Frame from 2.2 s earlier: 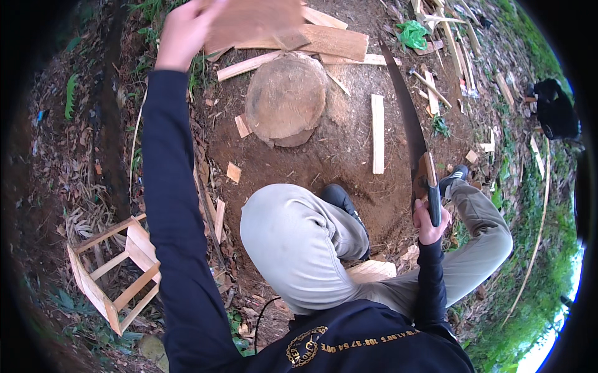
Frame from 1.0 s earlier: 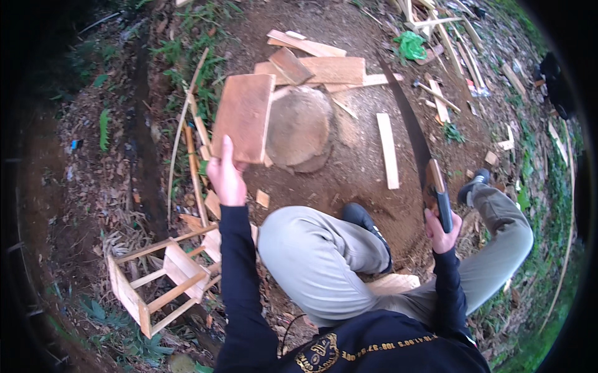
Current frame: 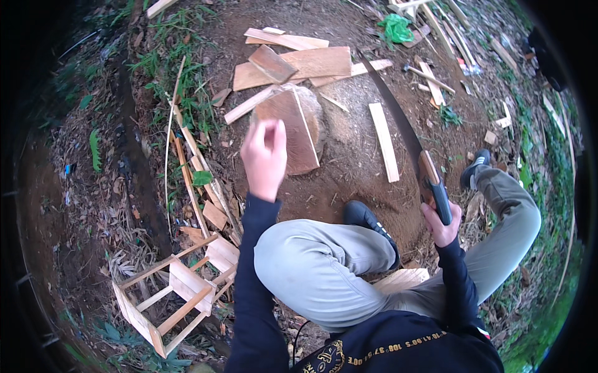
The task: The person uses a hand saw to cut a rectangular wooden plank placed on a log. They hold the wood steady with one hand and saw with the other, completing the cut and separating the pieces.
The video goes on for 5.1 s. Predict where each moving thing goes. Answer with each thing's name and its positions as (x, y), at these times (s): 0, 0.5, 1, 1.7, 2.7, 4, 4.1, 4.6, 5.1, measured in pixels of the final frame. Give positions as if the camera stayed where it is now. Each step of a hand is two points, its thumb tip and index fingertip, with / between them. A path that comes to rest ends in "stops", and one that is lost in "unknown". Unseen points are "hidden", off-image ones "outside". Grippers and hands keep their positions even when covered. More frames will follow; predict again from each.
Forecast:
hand saw: (418, 149) (428, 155) (434, 157) (392, 160) (381, 166) (363, 152) (366, 149) (352, 141) (349, 135)
short reddish-brown plank: (292, 132) (290, 137) (293, 136) (299, 133) (307, 134) (312, 134) (311, 129) (306, 129) (306, 132)
left hand: (287, 126)/(284, 128) (289, 100)/(294, 91) (300, 116)/(293, 84) (309, 115)/(281, 92) (302, 94)/(291, 80) (298, 85)/(296, 77) (290, 83)/(289, 77) (285, 79)/(280, 77) (285, 78)/(280, 79)
right hand: (426, 207)/(433, 214) (429, 209)/(437, 216) (433, 210)/(442, 217) (416, 232)/(421, 230) (394, 226)/(395, 223) (382, 221)/(387, 225) (386, 217)/(391, 222) (372, 210)/(377, 214) (373, 204)/(376, 210)

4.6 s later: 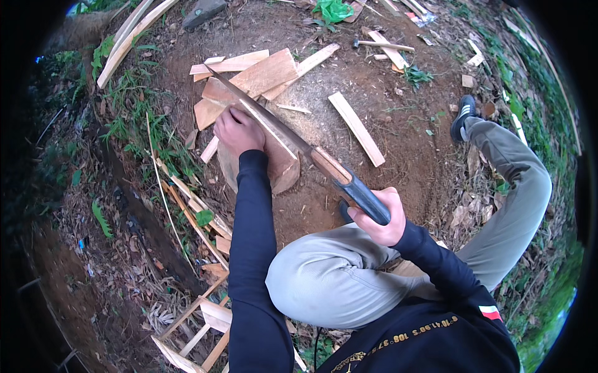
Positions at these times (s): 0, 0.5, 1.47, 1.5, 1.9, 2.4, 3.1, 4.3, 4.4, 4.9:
hand saw: (310, 151) (305, 147) (303, 148) (308, 154) (318, 165) (300, 144) (311, 143) (327, 156) (317, 143) (305, 134)
left hand: (234, 108)/(231, 107) (234, 107)/(231, 110) (235, 111)/(232, 114) (235, 112)/(232, 115) (234, 109)/(231, 114) (237, 110)/(234, 114) (232, 110)/(230, 115) (226, 113)/(225, 123) (227, 113)/(226, 123) (228, 115)/(221, 121)
right hand: (353, 213)/(360, 216) (351, 208)/(358, 211) (351, 216)/(356, 217) (356, 220)/(359, 220) (363, 227)/(372, 231) (351, 199)/(359, 200) (361, 200)/(370, 198) (386, 218)/(396, 218) (380, 200)/(388, 200) (369, 186)/(379, 184)

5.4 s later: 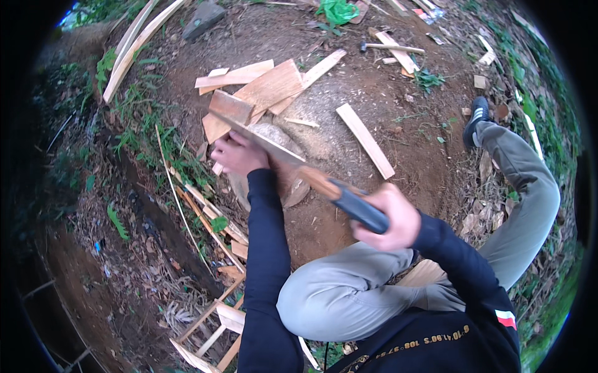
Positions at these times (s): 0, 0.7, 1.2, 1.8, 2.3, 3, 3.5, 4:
hand saw: (301, 169) (289, 154) (308, 167) (289, 154) (315, 167) (307, 162) (276, 139) (303, 168)
short reddish-brown plank: (279, 170) (279, 174) (282, 168) (281, 163) (282, 163) (286, 160) (287, 156) (281, 163)
left hand: (233, 133)/(227, 140) (232, 132)/(226, 140) (233, 133)/(229, 141) (232, 131)/(228, 138) (232, 131)/(228, 138) (236, 132)/(233, 139) (241, 126)/(239, 132) (235, 132)/(232, 137)
right hand: (360, 231)/(372, 229) (342, 214)/(356, 209) (371, 226)/(379, 225) (356, 205)/(371, 204) (389, 229)/(404, 227) (379, 221)/(389, 215) (342, 188)/(356, 186) (367, 227)/(385, 219)

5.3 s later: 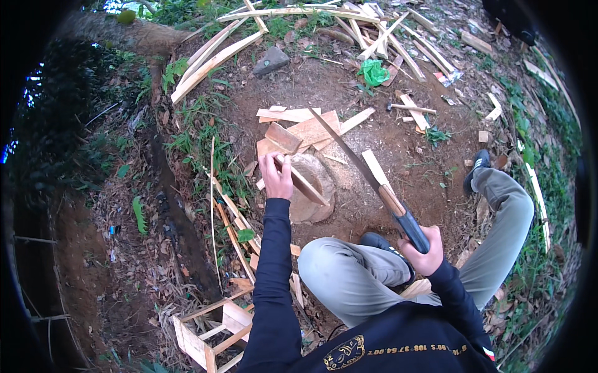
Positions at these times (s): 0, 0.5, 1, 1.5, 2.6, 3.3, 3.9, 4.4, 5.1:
hand saw: (377, 186) (367, 194) (341, 192) (338, 200) (332, 174) (311, 174) (302, 172) (298, 171) (411, 191)
right hand: (402, 243)/(410, 247) (392, 246)/(401, 250) (372, 242)/(374, 242) (372, 251)/(375, 253) (370, 218)/(381, 223) (343, 213)/(354, 222) (333, 205)/(345, 215) (334, 205)/(347, 215) (451, 248)/(457, 253)

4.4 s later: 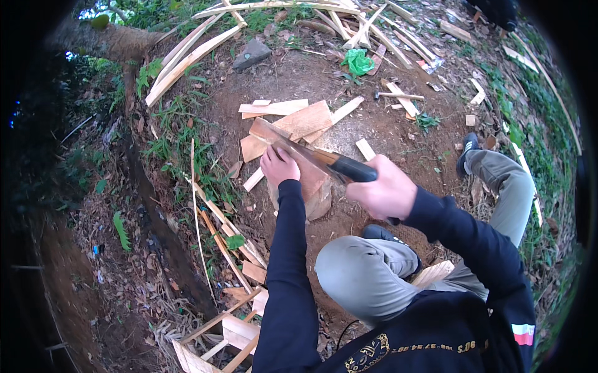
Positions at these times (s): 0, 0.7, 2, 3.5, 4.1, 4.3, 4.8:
hand saw: (317, 157) (425, 178) (431, 149) (481, 69) (461, 69) stops
left hand: (280, 148)/(269, 145) (290, 147)/(269, 146) (287, 190)/(296, 204) (407, 247)/(406, 249) (387, 245)/(386, 247) (363, 253)/(363, 254) (353, 269)/(351, 275)
right hand: (354, 195)/(368, 205) (473, 229)/(478, 233) (449, 188)/(456, 191) (479, 84)/(483, 78) (465, 216)/(465, 208) (486, 244)/(488, 237) (481, 281)/(484, 271)

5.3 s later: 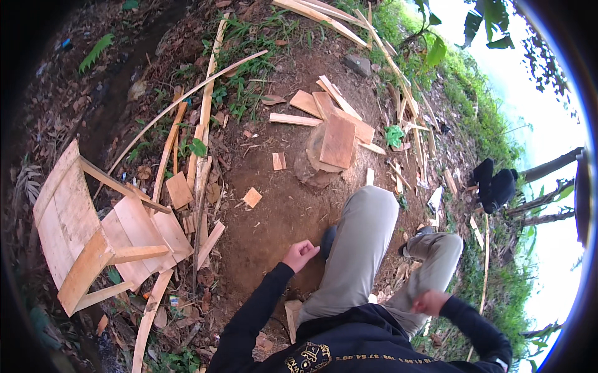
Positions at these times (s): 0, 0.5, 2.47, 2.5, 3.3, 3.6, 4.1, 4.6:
short reddish-brown plank: (338, 142) (338, 142) (338, 142) (338, 142) (327, 144) (327, 151) (331, 150) (328, 157)
long wide light-brown plank: (341, 118) (341, 118) (349, 106) (352, 106) (349, 102) (361, 109) (346, 128) (350, 149)
left hand: (318, 248)/(312, 254) (336, 163)/(328, 174) (289, 188)/(277, 187) (302, 182)/(290, 180) (323, 173)/(306, 143) (299, 151)/(283, 133) (312, 153)/(301, 142) (313, 163)/(299, 169)
right hand: (415, 312)/(416, 310) (394, 145)/(399, 143) (348, 122)/(350, 121) (354, 122)/(358, 121) (383, 101)/(386, 102) (406, 107)/(406, 108) (392, 131)/(391, 133) (388, 162)/(384, 161)

